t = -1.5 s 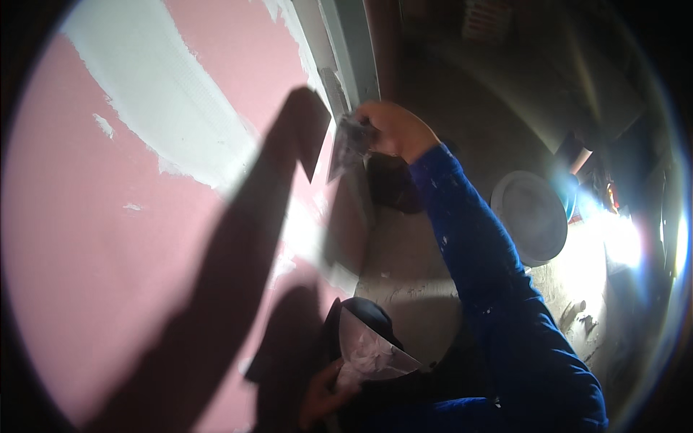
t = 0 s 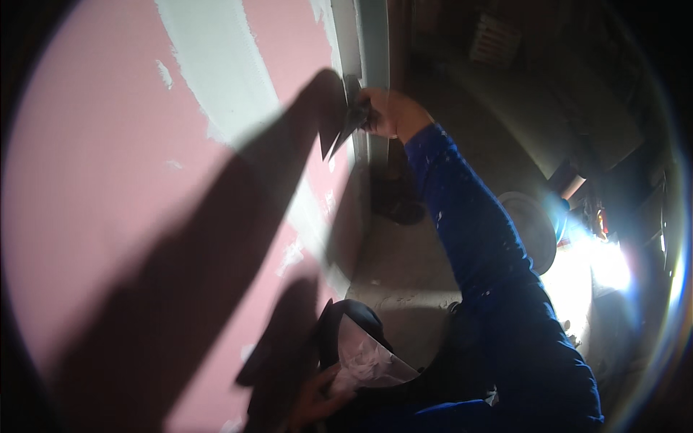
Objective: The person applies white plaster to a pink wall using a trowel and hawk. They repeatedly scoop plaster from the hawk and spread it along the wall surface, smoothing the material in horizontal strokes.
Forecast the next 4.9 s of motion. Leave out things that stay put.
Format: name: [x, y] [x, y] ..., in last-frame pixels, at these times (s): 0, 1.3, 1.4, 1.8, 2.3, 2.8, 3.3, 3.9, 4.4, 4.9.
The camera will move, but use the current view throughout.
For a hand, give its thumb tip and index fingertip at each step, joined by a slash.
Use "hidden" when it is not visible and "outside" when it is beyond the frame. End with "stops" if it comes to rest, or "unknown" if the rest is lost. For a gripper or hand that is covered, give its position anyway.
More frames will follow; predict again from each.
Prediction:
rectangular metal plaster scraper: [349, 126] [348, 143] [370, 168] [356, 145] [345, 32] [407, 239] [454, 254] [467, 315] [460, 314] [474, 264]
triangular putty knife with plaster: [366, 359] [369, 357] [371, 357] [380, 358] [369, 366] [385, 305] [384, 295] [389, 288] [395, 293] [381, 292]
left hand: [353, 395]/[345, 366] [354, 391]/[350, 364] [354, 390]/[350, 362] [361, 398]/[360, 368] [359, 402]/[363, 368] [370, 346]/[360, 320] [366, 340]/[368, 307] [369, 329]/[366, 300] [372, 334]/[372, 301] [367, 332]/[363, 303]
right hand: [352, 95]/[348, 98] [360, 153]/[357, 143] [374, 161]/[372, 161] [363, 120]/[360, 124] [346, 1]/[346, 12] [453, 254]/[409, 225] [467, 272]/[439, 254] [479, 310]/[451, 302] [471, 313]/[443, 313] [477, 286]/[449, 267]

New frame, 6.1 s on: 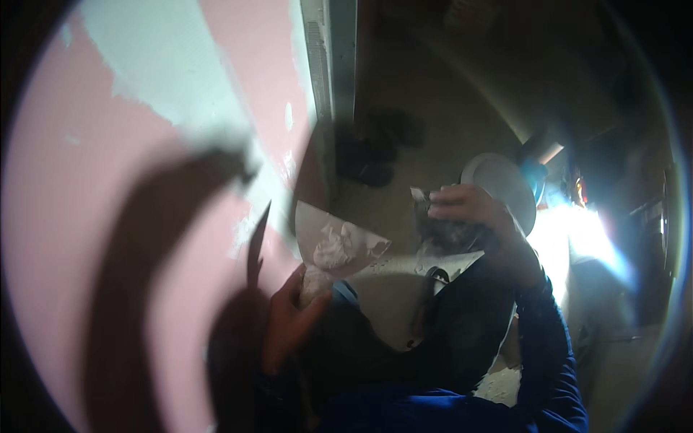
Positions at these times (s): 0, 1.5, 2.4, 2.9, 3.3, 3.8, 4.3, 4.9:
rectangular metal plaster scraper: [449, 228] [344, 164] [346, 100] [346, 171] [343, 166] [338, 87] [378, 97] [442, 294]
triangular putty knife with plaster: [332, 245] [293, 338] [310, 335] [288, 341] [287, 351] [297, 347] [321, 319] [367, 238]
left hand: [332, 295]/[310, 268] [295, 359]/[280, 346] [302, 101]/[303, 89] [285, 358]/[269, 345] [290, 370]/[274, 356] [289, 360]/[275, 343] [311, 333]/[301, 314] [352, 289]/[345, 252]
right hand: [457, 241]/[436, 209] [332, 158]/[326, 156] [323, 90]/[318, 91] [333, 173]/[324, 170] [330, 160]/[320, 158] [308, 78]/[310, 82] [378, 120]/[361, 118] [442, 294]/[421, 284]

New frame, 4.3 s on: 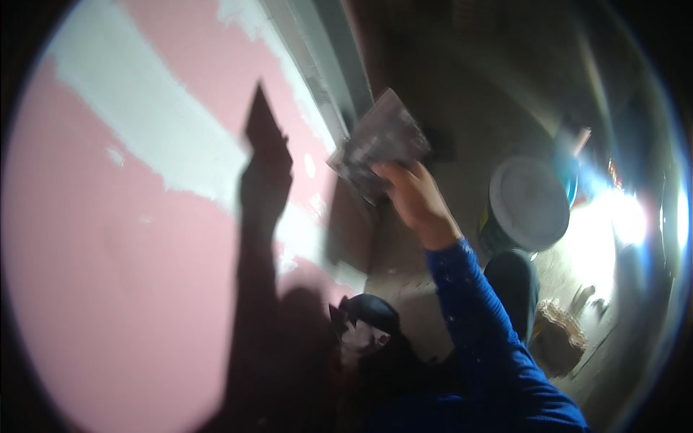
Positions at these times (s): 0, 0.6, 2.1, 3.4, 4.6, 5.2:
rectangular metal plaster scraper: [379, 144] [442, 313] [472, 197] [380, 222] [374, 224] [385, 230]
triangular putty knife with plaster: [362, 339] [388, 266] [368, 290] [344, 361] stops
left hand: [352, 352]/[344, 335] [375, 311]/[372, 280] [365, 328]/[354, 304] [349, 373]/[342, 362] stops
right hand: [380, 165]/[369, 164] [447, 313]/[420, 305] [468, 226]/[459, 195] [364, 230]/[365, 222] [369, 223]/[377, 219] [367, 240]/[368, 232]

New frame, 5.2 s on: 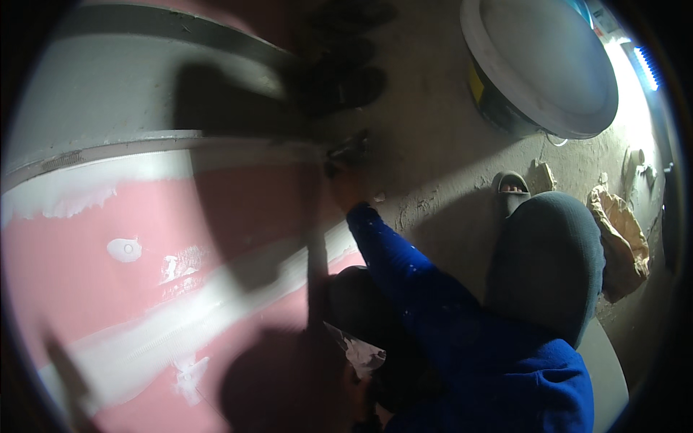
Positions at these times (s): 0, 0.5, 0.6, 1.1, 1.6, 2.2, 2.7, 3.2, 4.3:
rectangular metal plaster scraper: [348, 149] [345, 149] [346, 149] [341, 148] [281, 138] [345, 149] [318, 143] [311, 141] [428, 380]
triangular putty knife with plaster: [363, 355] [361, 354] [361, 354] [360, 353] [357, 354] [362, 356] [363, 351] [350, 337] [311, 329]
left hand: [368, 375]/[359, 355] [367, 375]/[356, 354] [367, 374]/[355, 353] [369, 375]/[358, 354] [364, 375]/[354, 354] [368, 378]/[357, 354] [368, 375]/[361, 354] [358, 364]/[347, 338] [319, 380]/[302, 330]
right hand: [331, 175]/[329, 164] [321, 164]/[321, 156] [324, 162]/[323, 156] [319, 159]/[317, 156] [256, 151]/[255, 144] [327, 168]/[324, 157] [288, 155]/[286, 149] [304, 155]/[292, 150] [466, 383]/[391, 364]

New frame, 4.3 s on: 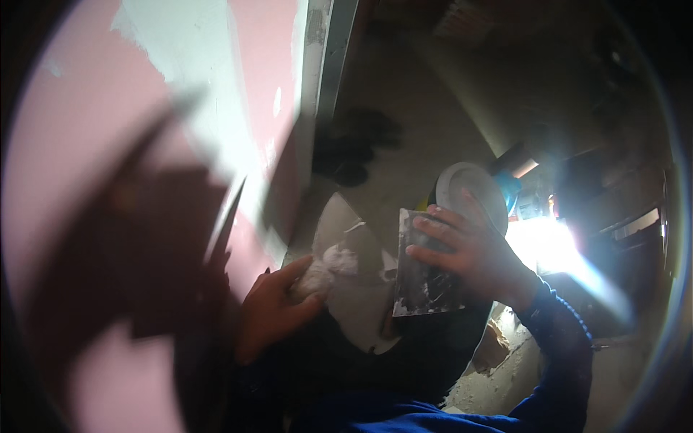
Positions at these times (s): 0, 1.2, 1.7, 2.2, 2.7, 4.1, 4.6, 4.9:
rectangular metal plaster scraper: [431, 265] [424, 283] [386, 188] [319, 211] [311, 208] stops
triangular putty knife with plaster: [345, 249] [343, 231] [306, 293] [278, 325] stops
left hand: [322, 298]/[312, 261] [333, 287]/[313, 251] [302, 326]/[290, 304] [274, 345]/[259, 331] [281, 340]/[271, 325] stops
right hand: [447, 266]/[418, 252] [436, 280]/[406, 273] [386, 204]/[377, 193] [299, 217]/[306, 211] [293, 211]/[297, 205] [298, 205]/[298, 201] stops

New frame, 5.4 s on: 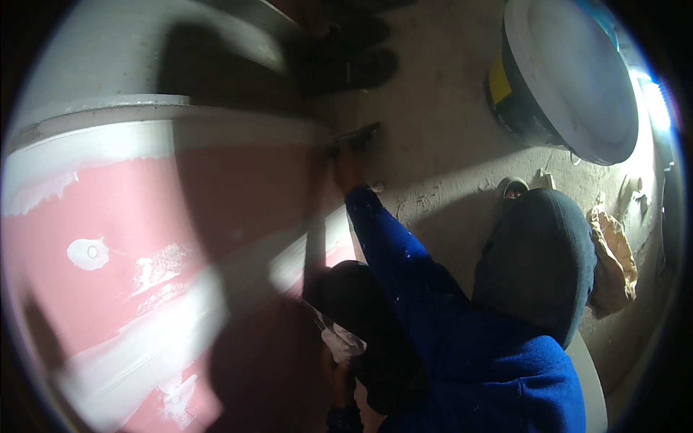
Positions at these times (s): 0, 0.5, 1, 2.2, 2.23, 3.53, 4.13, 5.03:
rectangular metal plaster scraper: [355, 139] [346, 131] [350, 149] [335, 128] [336, 128] [352, 146] [355, 134] [357, 140]
right hand: [335, 158]/[335, 143] [323, 146]/[324, 140] [329, 162]/[330, 147] [329, 128]/[338, 125] [331, 128]/[339, 124] [346, 149]/[346, 139] [336, 149]/[338, 138] [340, 145]/[339, 145]

